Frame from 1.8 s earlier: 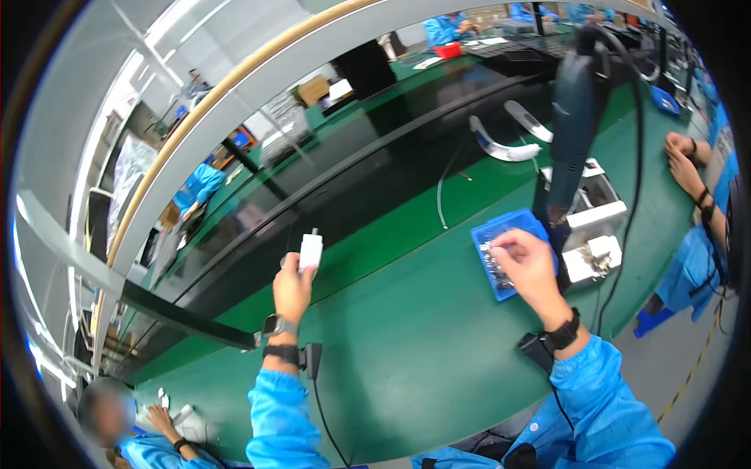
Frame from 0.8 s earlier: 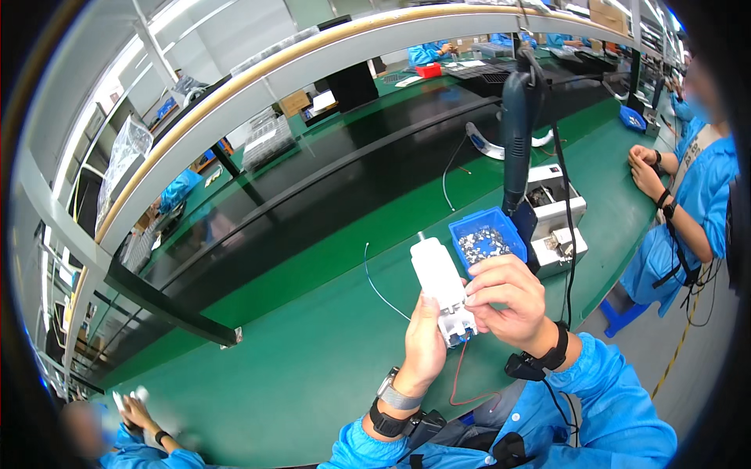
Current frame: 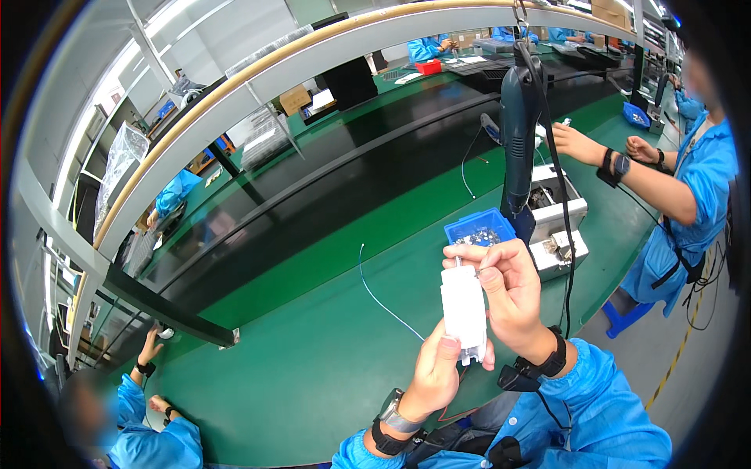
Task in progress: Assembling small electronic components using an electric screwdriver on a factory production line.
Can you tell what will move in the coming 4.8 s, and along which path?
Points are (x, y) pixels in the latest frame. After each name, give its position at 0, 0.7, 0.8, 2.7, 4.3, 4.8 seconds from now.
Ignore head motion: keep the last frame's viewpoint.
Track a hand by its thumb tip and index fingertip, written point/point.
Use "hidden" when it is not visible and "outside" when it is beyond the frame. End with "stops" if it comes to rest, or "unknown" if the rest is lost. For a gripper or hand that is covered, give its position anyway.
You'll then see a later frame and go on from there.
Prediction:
white curved plastic housing with wires: (464, 312) (467, 311) (467, 310) (476, 254) (438, 270) (445, 265)
dark electric screwdriver: (519, 131) (519, 131) (519, 131) hidden (545, 140) (607, 185)
left hand: (449, 331)/(481, 314) (455, 329)/(479, 307) (455, 329)/(479, 307) (474, 264)/(487, 260) (441, 280)/(457, 279) (443, 280)/(463, 272)

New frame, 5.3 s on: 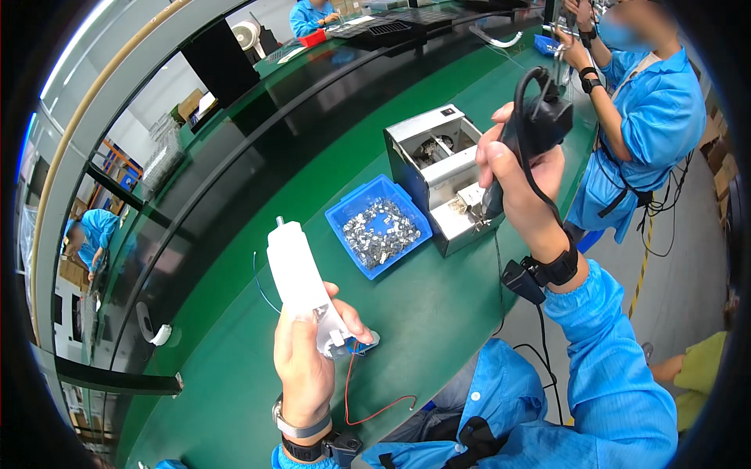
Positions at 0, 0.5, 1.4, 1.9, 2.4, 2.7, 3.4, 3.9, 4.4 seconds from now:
white curved plastic housing with wires: (302, 281) (285, 297) (324, 379) (317, 383) (321, 387) (299, 350) (288, 335) (283, 347) (303, 336)
dark electric screwdriver: (521, 150) (523, 150) (362, 122) (351, 148) (344, 156) (458, 131) (508, 158) (499, 144) (533, 148)
left hand: (300, 306)/(330, 288) (297, 308)/(328, 288) (333, 313)/(360, 299) (331, 316)/(359, 305) (329, 315)/(359, 304) (334, 321)/(361, 300) (310, 317)/(333, 288) (336, 328)/(340, 291) (371, 329)/(366, 305)

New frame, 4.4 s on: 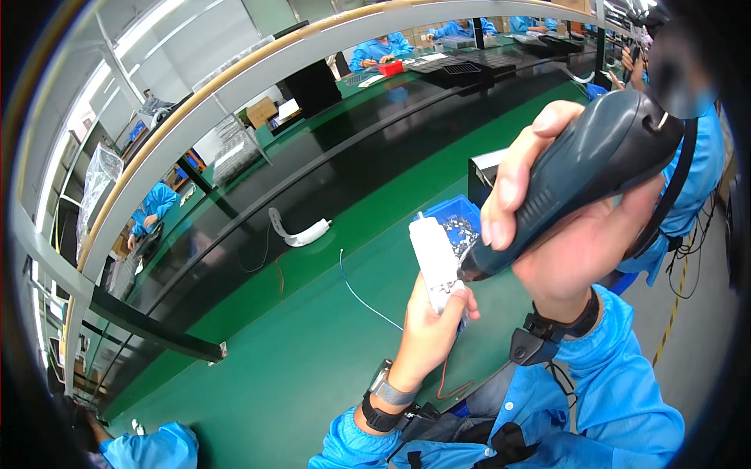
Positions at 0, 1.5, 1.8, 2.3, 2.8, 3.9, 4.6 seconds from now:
white curved plastic housing with wires: (438, 265) (405, 287) (272, 253) (315, 219) stops
dark electric screwdriver: (575, 174) (506, 168) (464, 133) (458, 97) stops
left hand: (463, 289)/(460, 273) (416, 304)/(431, 295) (279, 272)/(271, 261) (282, 272)/(262, 255) (523, 309)/(532, 292) (543, 349)/(555, 333) (539, 345)/(550, 330)
right hand: (670, 166)/(538, 114) (583, 118)/(458, 123) (473, 214)/(492, 162) (392, 349)/(383, 349) (362, 395)/(347, 396) (357, 392)/(335, 395) (366, 390)/(331, 389)

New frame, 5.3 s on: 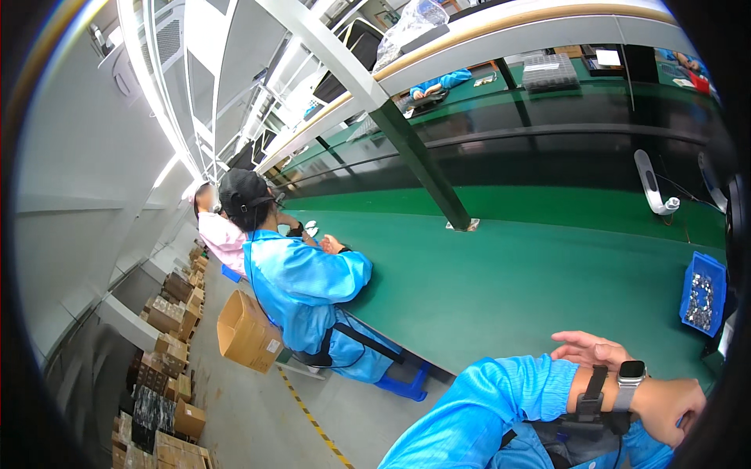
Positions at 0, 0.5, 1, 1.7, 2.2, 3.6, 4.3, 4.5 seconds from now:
right hand: (598, 349)/(556, 340) (592, 359)/(557, 347) (604, 311)/(582, 308) (653, 256)/(648, 256) (648, 259)/(643, 258) (650, 260)/(645, 259) (624, 387)/(617, 382) outside

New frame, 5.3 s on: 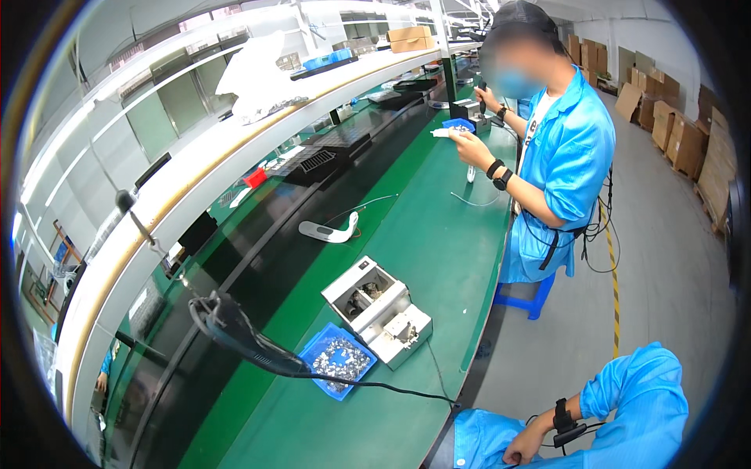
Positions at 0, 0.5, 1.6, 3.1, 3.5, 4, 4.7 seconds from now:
right hand: (521, 468)/(524, 464) (529, 461)/(534, 461) (561, 465)/(561, 468) outside outside (540, 463)/(546, 465) (540, 466)/(550, 464)

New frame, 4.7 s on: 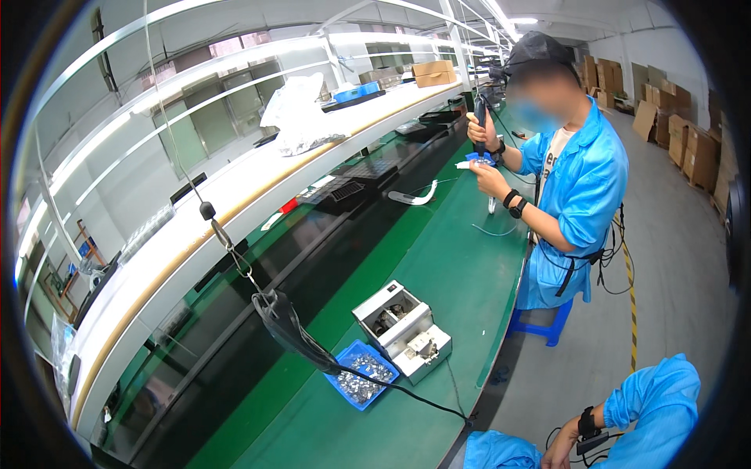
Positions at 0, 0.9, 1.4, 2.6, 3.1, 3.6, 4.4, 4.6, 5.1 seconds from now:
left hand: outside outside outside (307, 422)/(307, 418) stops
right hand: outside (553, 460)/(552, 462) (327, 429)/(320, 433) (307, 420)/(306, 422) stops

